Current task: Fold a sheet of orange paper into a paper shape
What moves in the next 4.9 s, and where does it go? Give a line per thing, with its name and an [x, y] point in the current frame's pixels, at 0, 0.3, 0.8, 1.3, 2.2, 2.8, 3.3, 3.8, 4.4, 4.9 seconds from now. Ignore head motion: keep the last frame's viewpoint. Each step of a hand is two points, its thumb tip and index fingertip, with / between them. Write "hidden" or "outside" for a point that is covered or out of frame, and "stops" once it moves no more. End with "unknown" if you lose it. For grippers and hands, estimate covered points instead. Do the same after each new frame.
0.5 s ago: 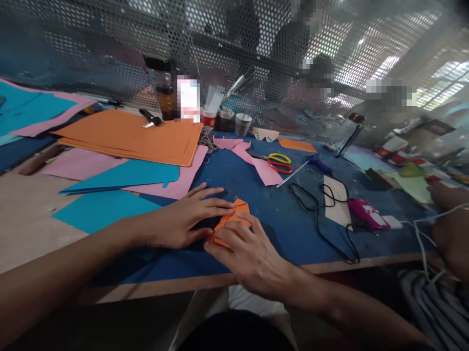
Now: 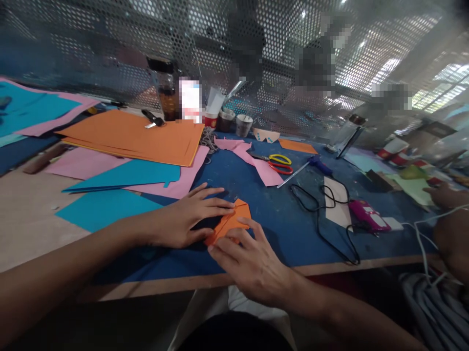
left hand: [215, 235]/[237, 214] [213, 231]/[237, 213] [211, 230]/[237, 213] [214, 232]/[234, 215] [212, 235]/[228, 199] [219, 235]/[242, 206] [220, 232]/[242, 207] [219, 233]/[238, 208] [220, 233]/[239, 207] [223, 235]/[236, 210]
right hand: [224, 258]/[210, 250] [226, 264]/[215, 262] [246, 195]/[241, 197] [241, 199]/[238, 199] [243, 198]/[237, 196] [241, 193]/[245, 197] [244, 193]/[248, 198] [248, 195]/[238, 196] [246, 195]/[238, 196] [246, 199]/[239, 200]

